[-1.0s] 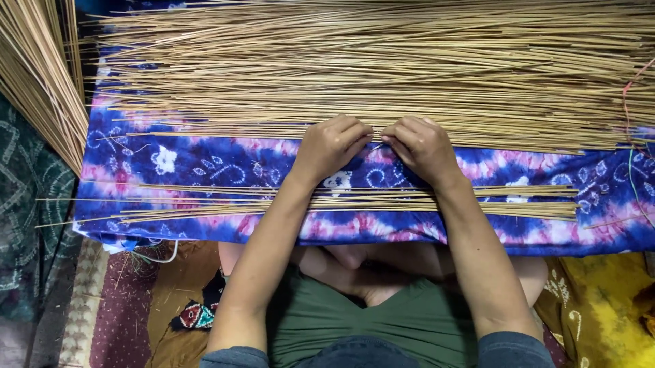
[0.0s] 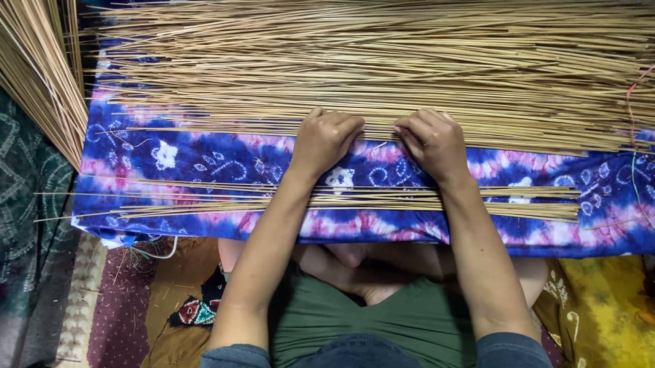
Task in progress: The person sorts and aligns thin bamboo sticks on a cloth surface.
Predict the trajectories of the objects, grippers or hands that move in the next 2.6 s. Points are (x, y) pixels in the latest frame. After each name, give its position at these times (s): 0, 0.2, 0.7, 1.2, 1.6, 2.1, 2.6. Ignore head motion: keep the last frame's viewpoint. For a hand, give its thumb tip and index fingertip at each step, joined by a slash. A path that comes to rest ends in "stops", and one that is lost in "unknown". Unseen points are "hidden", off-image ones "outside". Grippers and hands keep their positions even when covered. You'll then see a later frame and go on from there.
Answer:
right hand: (399, 128)/(396, 127) (404, 124)/(404, 124) (394, 130)/(393, 129) (396, 129)/(396, 128) (404, 127)/(405, 124) (409, 123)/(410, 122) (397, 130)/(395, 128)

